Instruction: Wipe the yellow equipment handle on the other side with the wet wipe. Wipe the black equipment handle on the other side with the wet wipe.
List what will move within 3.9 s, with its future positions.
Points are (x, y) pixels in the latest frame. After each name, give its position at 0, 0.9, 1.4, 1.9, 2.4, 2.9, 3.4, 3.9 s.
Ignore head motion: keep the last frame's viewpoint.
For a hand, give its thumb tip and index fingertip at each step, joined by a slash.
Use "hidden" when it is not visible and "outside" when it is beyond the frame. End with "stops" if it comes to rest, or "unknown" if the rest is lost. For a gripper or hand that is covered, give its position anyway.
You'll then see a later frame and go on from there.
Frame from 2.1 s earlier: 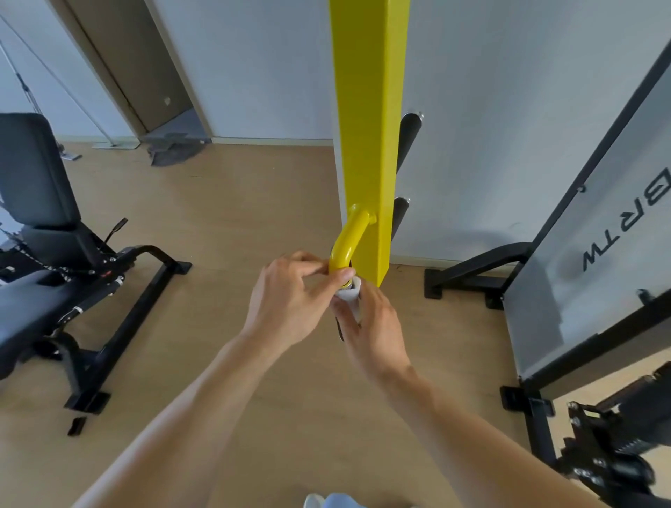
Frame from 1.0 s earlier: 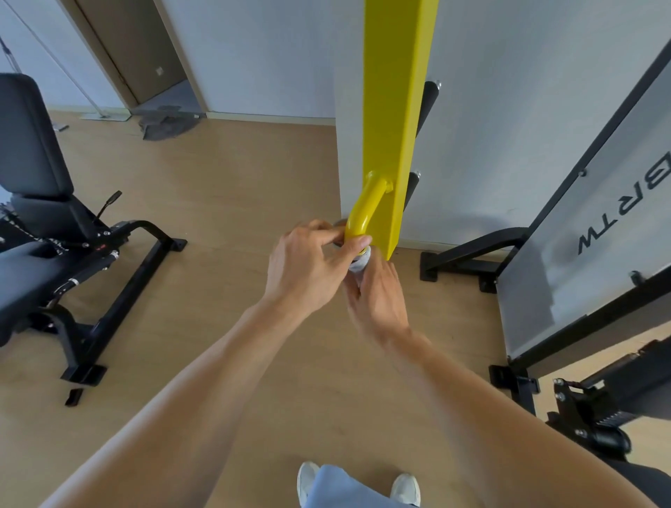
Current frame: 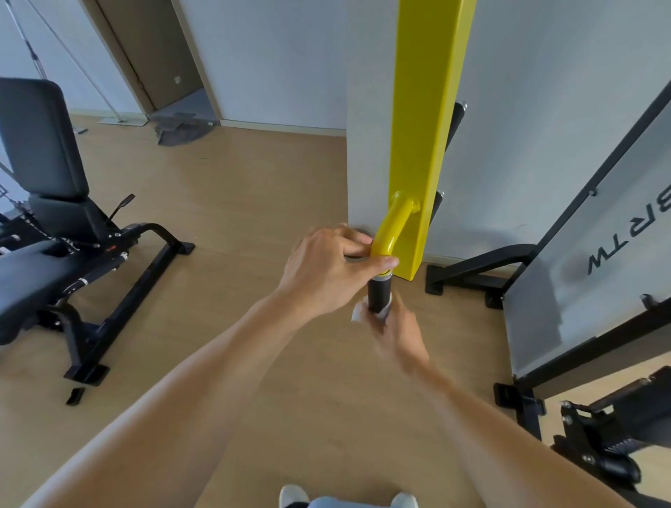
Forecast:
white wet wipe: (364, 312) (282, 224) (338, 162) (381, 165) (361, 153) (349, 161) (416, 105) (435, 138)
left hand: (394, 254)/(389, 253) (285, 214)/(288, 222) (341, 136)/(340, 151) (396, 129)/(398, 147) (349, 147)/(378, 163) (365, 147)/(368, 156) (440, 87)/(443, 91) (438, 92)/(446, 98)
right hand: (361, 305)/(364, 306) (280, 215)/(279, 215) (354, 171)/(350, 167) (361, 190)/(391, 175) (358, 142)/(365, 159) (348, 158)/(356, 159) (413, 90)/(424, 105) (425, 136)/(437, 145)

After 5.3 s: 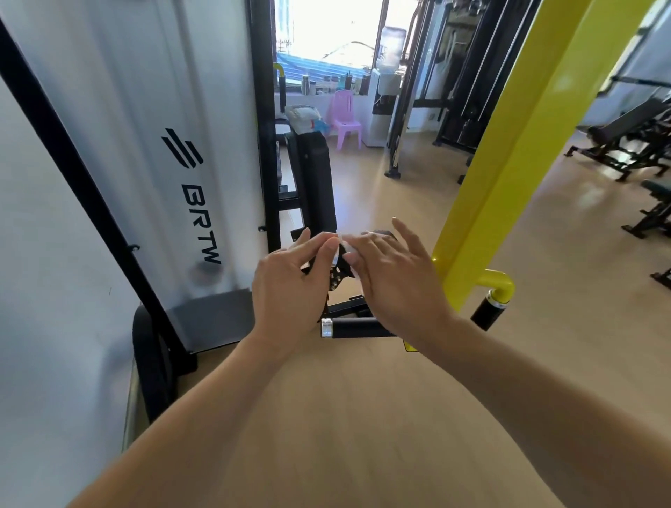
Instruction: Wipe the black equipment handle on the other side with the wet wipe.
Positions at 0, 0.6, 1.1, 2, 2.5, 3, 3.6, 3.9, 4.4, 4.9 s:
white wet wipe: (345, 249) (387, 277) (366, 265) (345, 256) (369, 262) (382, 320) (333, 314) (335, 308) (358, 320) (351, 320)
left hand: (333, 236)/(340, 225) (331, 237)/(330, 219) (330, 235)/(340, 236) (329, 239)/(339, 235) (329, 239)/(338, 236) (329, 247)/(336, 235) (329, 311)/(324, 294) (327, 308)/(333, 292) (331, 308)/(333, 296) (334, 312)/(334, 297)
right hand: (354, 249)/(350, 242) (371, 300)/(390, 235) (372, 272)/(378, 255) (333, 266)/(350, 257) (358, 276)/(380, 259) (381, 326)/(365, 305) (334, 324)/(335, 295) (325, 306)/(338, 281) (352, 317)/(366, 300) (355, 313)/(359, 305)

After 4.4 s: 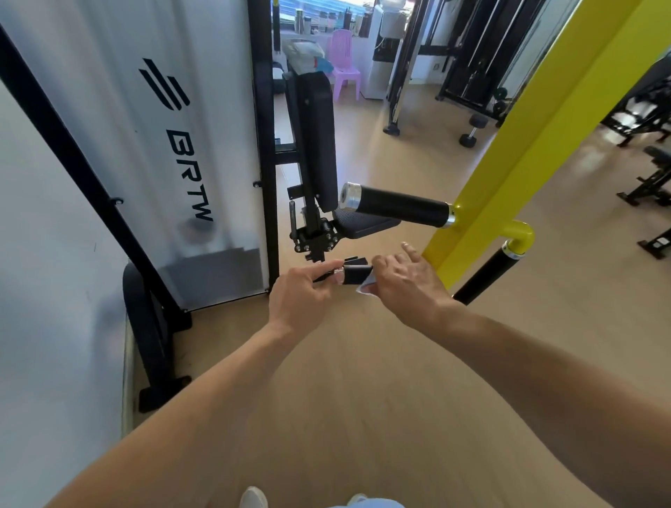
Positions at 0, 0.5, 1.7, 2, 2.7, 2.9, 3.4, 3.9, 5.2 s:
white wet wipe: (367, 284) (360, 283) (355, 284) (359, 286) (355, 288) (349, 289) (378, 293) hidden (453, 355)
left hand: (341, 271)/(342, 258) (343, 275)/(343, 259) (340, 279)/(339, 270) (337, 278)/(333, 270) (337, 279)/(335, 270) (336, 280)/(335, 270) (341, 285)/(337, 275) (339, 283)/(336, 275) (393, 298)/(383, 272)
right hand: (361, 280)/(376, 263) (364, 276)/(368, 268) (348, 295)/(359, 258) (373, 281)/(366, 273) (360, 284)/(363, 256) (354, 292)/(354, 266) (388, 284)/(387, 271) (401, 279)/(400, 273) (446, 340)/(447, 346)

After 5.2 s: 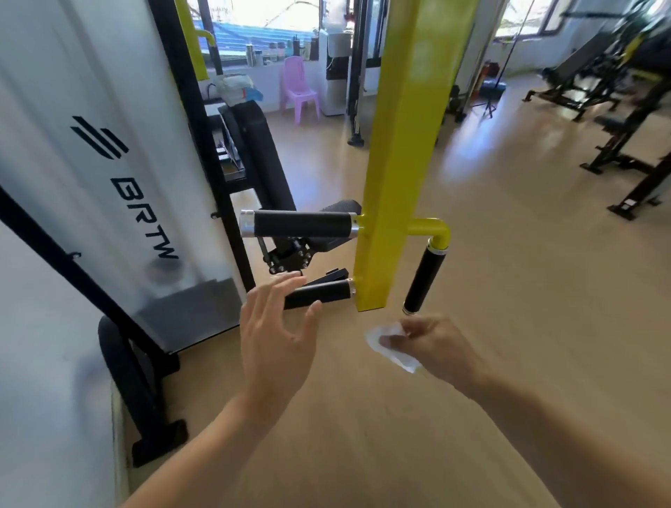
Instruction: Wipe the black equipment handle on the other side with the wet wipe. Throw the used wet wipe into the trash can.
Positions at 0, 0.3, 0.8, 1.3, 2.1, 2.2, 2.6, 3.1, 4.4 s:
white wet wipe: (391, 347) (477, 254) (428, 248) (410, 276) (409, 290) (408, 295) (332, 371) outside outside
left hand: (317, 302)/(304, 279) (419, 292)/(425, 260) (426, 253)/(417, 207) (424, 259)/(415, 211) (417, 265)/(415, 215) (416, 267)/(415, 215) (331, 382)/(300, 360) outside outside
right hand: (382, 333)/(384, 339) (471, 256)/(473, 253) (425, 248)/(441, 236) (401, 274)/(406, 271) (401, 287)/(404, 284) (402, 293)/(401, 289) (325, 375)/(327, 376) outside outside

